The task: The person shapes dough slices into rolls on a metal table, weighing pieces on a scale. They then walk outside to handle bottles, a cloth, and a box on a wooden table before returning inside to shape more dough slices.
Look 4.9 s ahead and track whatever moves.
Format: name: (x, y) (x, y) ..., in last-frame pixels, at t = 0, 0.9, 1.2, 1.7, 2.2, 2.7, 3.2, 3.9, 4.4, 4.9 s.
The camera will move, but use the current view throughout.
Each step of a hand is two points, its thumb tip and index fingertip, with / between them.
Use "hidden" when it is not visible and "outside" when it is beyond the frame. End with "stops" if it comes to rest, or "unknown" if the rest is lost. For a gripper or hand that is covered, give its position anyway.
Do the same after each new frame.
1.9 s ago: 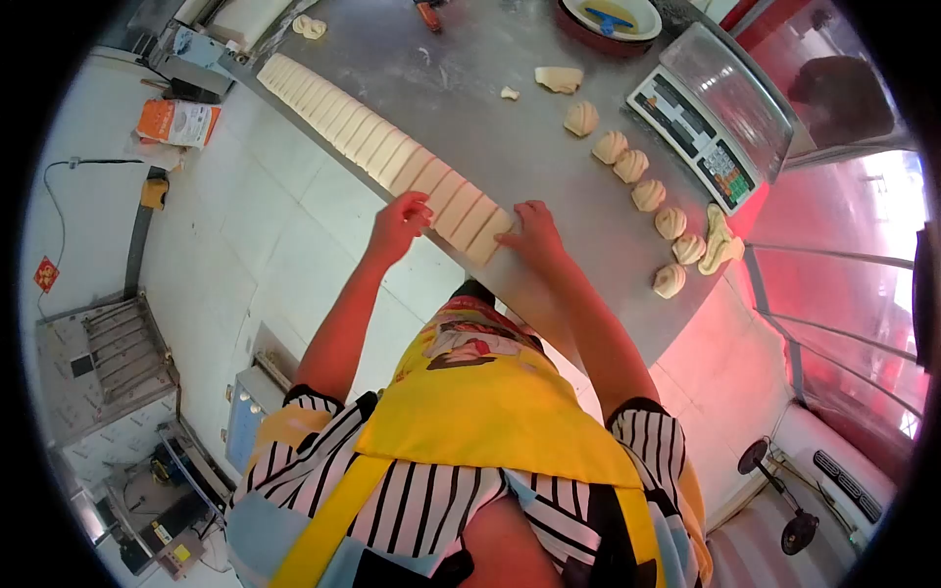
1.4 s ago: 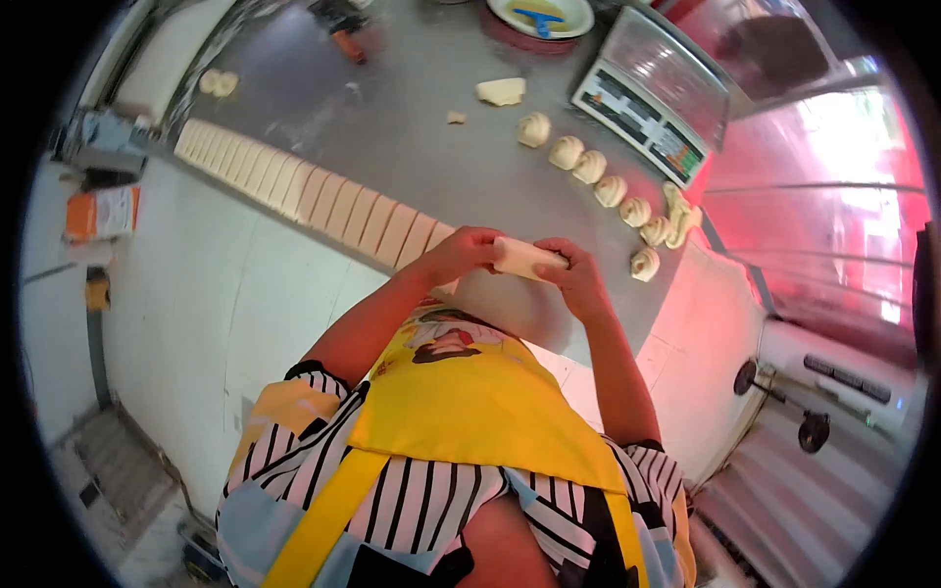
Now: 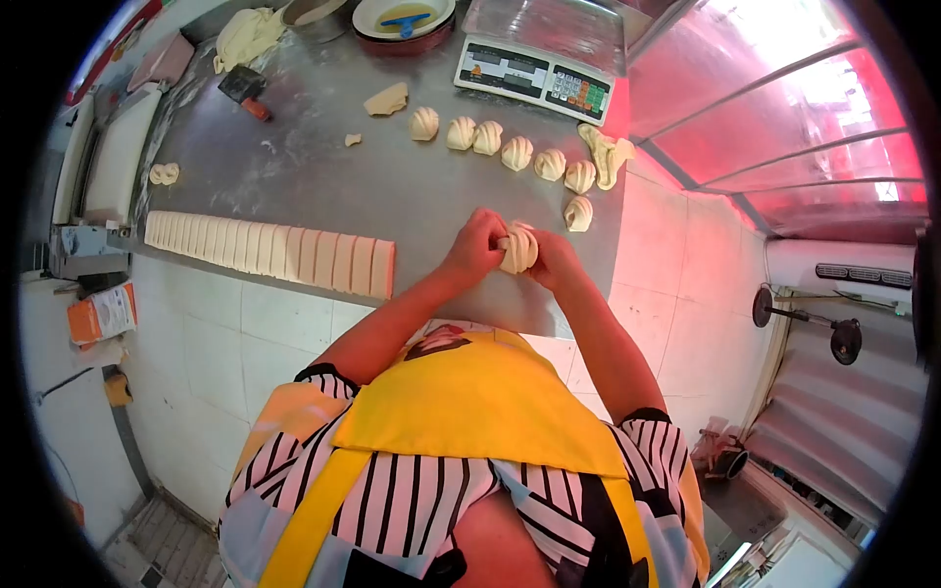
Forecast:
pale dough piece: (516, 248) (509, 271) (506, 268) (509, 265) (548, 206) stops
pale dough piece: (382, 269) (382, 269) (382, 269) (382, 269) (382, 269) (384, 270) (445, 233) (495, 261) (497, 261) (507, 256)
left hand: (511, 246)/(507, 235) (501, 269)/(499, 258) (499, 266)/(498, 259) (495, 259)/(491, 254) (536, 207)/(530, 193) (323, 252)/(324, 241) (409, 224)/(432, 229) (482, 271)/(486, 249) (490, 251)/(496, 259) (492, 253)/(491, 247)
right hand: (524, 222)/(513, 231) (518, 277)/(525, 262) (517, 269)/(522, 261) (519, 262)/(526, 255) (561, 284)/(562, 281) (378, 268)/(376, 241) (451, 251)/(456, 233) (501, 279)/(505, 254) (513, 267)/(518, 244) (509, 265)/(509, 247)

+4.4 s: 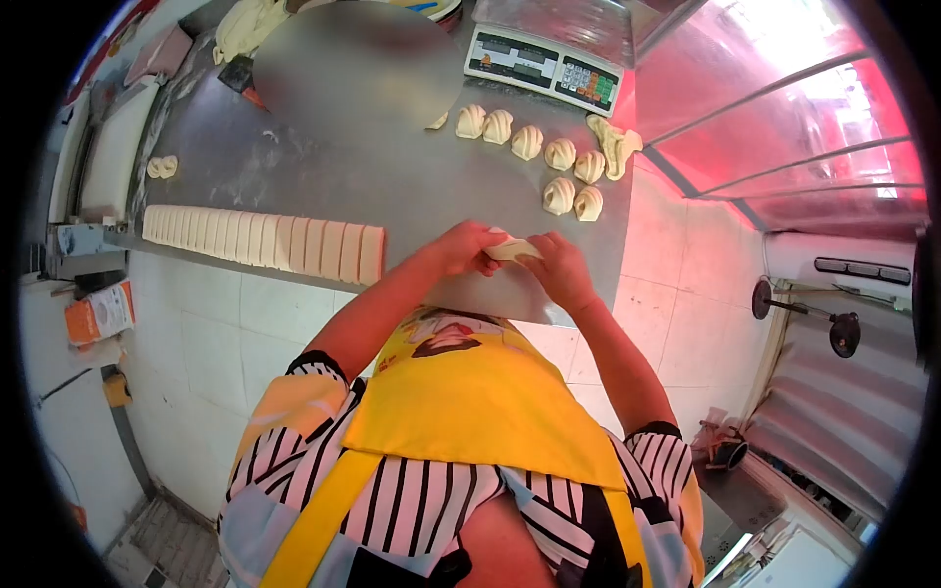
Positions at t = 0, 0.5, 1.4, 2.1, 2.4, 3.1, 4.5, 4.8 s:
pale dough piece: (510, 250) (521, 244) (506, 240) (501, 256) (498, 254) (527, 183) stops
pale dough piece: (372, 254) (372, 254) (372, 254) (372, 254) (372, 254) (372, 254) (469, 236) (470, 243)
left hand: (504, 239)/(509, 248) (505, 242)/(503, 236) (498, 238)/(498, 231) (491, 254)/(488, 241) (487, 251)/(482, 242) (516, 182)/(510, 173) (453, 221)/(463, 229) (458, 224)/(457, 206)
right hand: (528, 256)/(532, 233) (525, 254)/(525, 236) (516, 239)/(510, 247) (510, 263)/(511, 251) (509, 255)/(514, 245) (564, 260)/(561, 261) (478, 247)/(476, 222) (479, 247)/(473, 235)

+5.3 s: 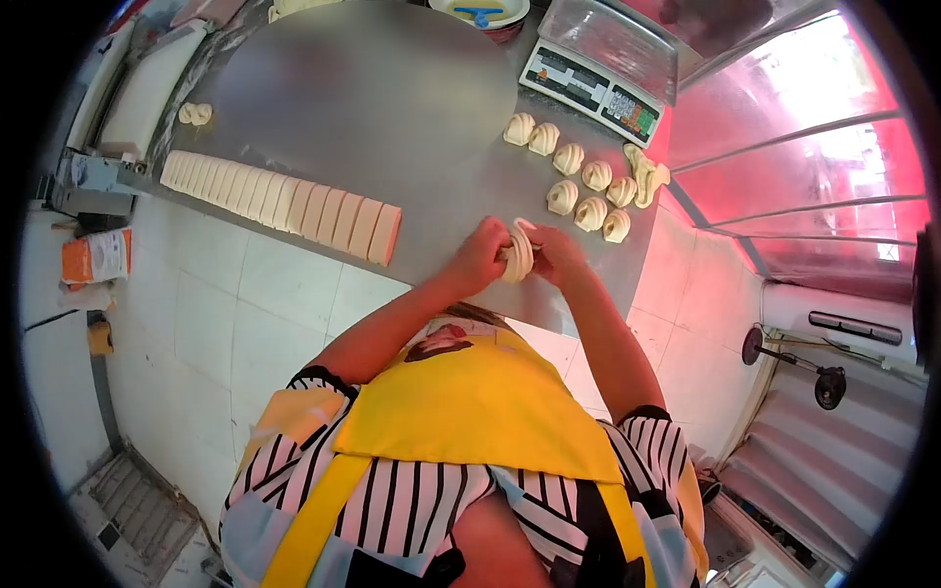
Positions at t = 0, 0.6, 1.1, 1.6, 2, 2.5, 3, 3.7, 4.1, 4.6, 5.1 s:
pale dough piece: (518, 253) (515, 235) (513, 253) (514, 248) (525, 212) (531, 183) stops
pale dough piece: (385, 234) (385, 234) (385, 234) (385, 234) (385, 234) (385, 234) (400, 225) (529, 233) (528, 235) (533, 247) (510, 253)
left hand: (507, 256)/(512, 239) (509, 232)/(510, 226) (505, 253)/(504, 242) (504, 241)/(500, 235) (516, 207)/(509, 205) (422, 173)/(418, 162) (378, 189)/(399, 210) (520, 222)/(520, 228) (520, 223)/(522, 219) (527, 237)/(527, 228) (501, 249)/(502, 243)
right hand: (519, 226)/(513, 234) (530, 225)/(516, 237) (526, 261)/(526, 250) (529, 251)/(535, 243) (543, 242)/(542, 242) (457, 229)/(466, 218) (401, 224)/(408, 199) (544, 244)/(550, 227) (538, 253)/(535, 236) (539, 225)/(526, 232) (520, 249)/(516, 254)

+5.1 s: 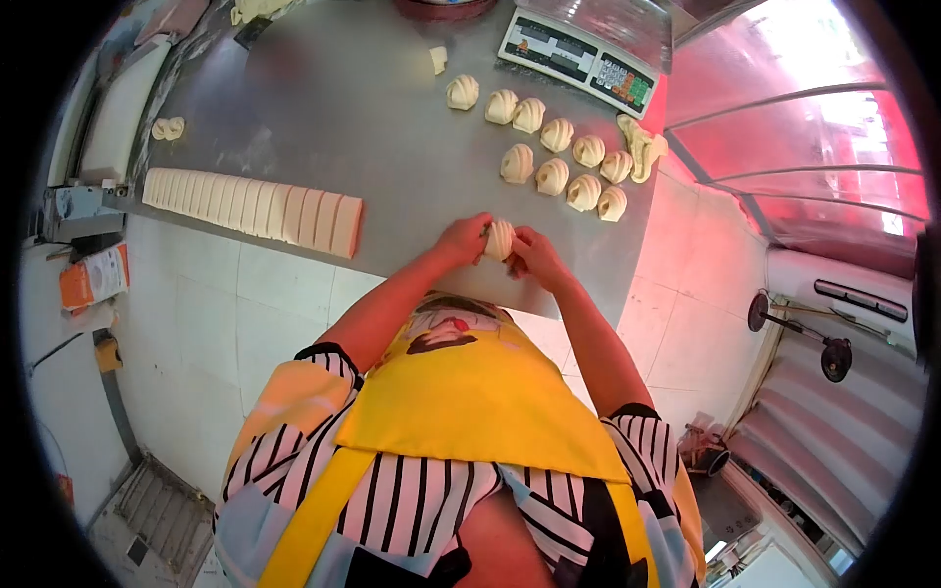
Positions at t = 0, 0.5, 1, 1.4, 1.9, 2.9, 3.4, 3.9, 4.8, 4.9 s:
pale dough piece: (498, 240) (499, 246) (501, 246) (483, 153) stops
pale dough piece: (347, 226) (347, 226) (347, 226) (347, 226) (347, 226) (485, 222) (492, 225) (478, 230) (471, 232) (471, 234)
left hand: (489, 237)/(490, 230) (488, 249)/(490, 234) (485, 243)/(482, 238) (470, 152)/(468, 146) (311, 179)/(308, 167) (471, 211)/(473, 208) (482, 209)/(481, 192) (468, 234)/(475, 226) (456, 229)/(454, 217) (458, 230)/(456, 217)
right hand: (509, 237)/(505, 241) (508, 253)/(512, 241) (512, 250)/(518, 236) (527, 242)/(525, 244) (358, 215)/(370, 198) (492, 234)/(500, 221) (502, 232)/(503, 218) (481, 201)/(477, 203) (481, 233)/(482, 219) (479, 242)/(479, 231)

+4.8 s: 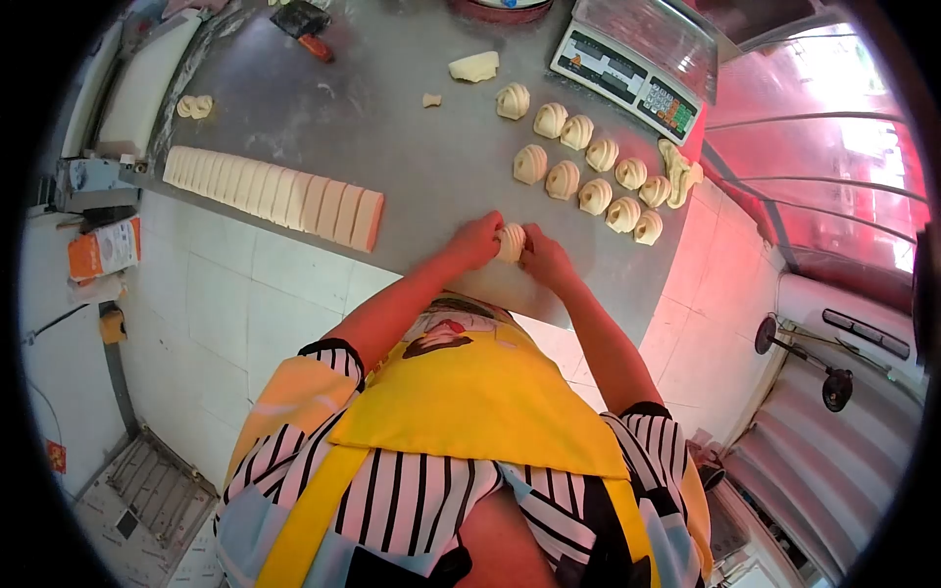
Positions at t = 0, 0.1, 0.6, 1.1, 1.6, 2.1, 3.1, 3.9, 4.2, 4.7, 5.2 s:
pale dough piece: (510, 243) (511, 245) (508, 247) (493, 204) (499, 153) stops
pale dough piece: (368, 220) (368, 220) (368, 220) (368, 220) (368, 220) (392, 208) (479, 223) (494, 222) (495, 218) (485, 218) (479, 218)
left hand: (498, 239)/(497, 227) (499, 240)/(499, 228) (497, 250)/(497, 237) (477, 195)/(477, 191) (368, 155)/(368, 137) (344, 196)/(376, 197) (473, 216)/(473, 209) (485, 218)/(478, 206) (487, 217)/(491, 208) (475, 215)/(474, 203) (468, 210)/(469, 204)
right hand: (522, 246)/(524, 232) (522, 256)/(521, 244) (518, 252)/(520, 239) (523, 219)/(523, 218) (406, 208)/(420, 200) (390, 204)/(394, 184) (485, 254)/(483, 225) (500, 204)/(486, 210) (506, 209)/(491, 220) (496, 217)/(494, 222) (486, 222)/(490, 228)

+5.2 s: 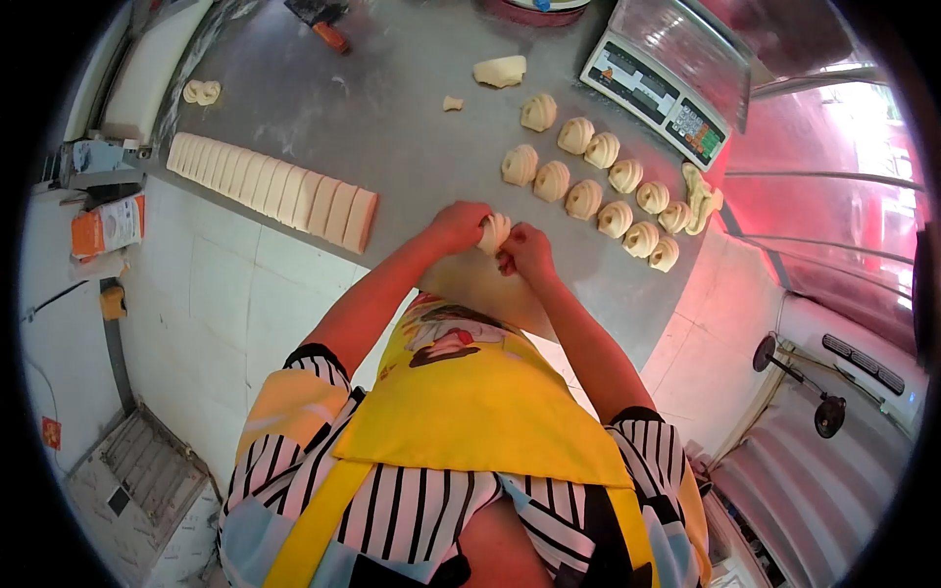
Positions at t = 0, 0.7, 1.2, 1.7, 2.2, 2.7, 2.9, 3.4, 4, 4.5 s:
pale dough piece: (494, 232) (490, 239) (490, 237) (489, 235) (485, 148) stops
flat dough scrap: (500, 71) (500, 71) (500, 71) (500, 71) (500, 71) (465, 72) (428, 128) (504, 234) (510, 242) (534, 253)
left hand: (484, 225)/(485, 218) (482, 236)/(481, 221) (476, 230)/(470, 222) (471, 232)/(469, 222) (458, 149)/(459, 135) (400, 172)/(409, 163) (403, 129)/(423, 117) (499, 244)/(490, 225) (461, 221)/(465, 222) (494, 239)/(493, 218)
right hand: (502, 239)/(505, 245) (501, 245)/(506, 241) (505, 242)/(510, 236) (503, 239)/(508, 227) (522, 201)/(524, 205) (464, 66)/(489, 50) (439, 112)/(455, 104) (509, 242)/(506, 233) (551, 256)/(554, 244) (568, 251)/(570, 238)

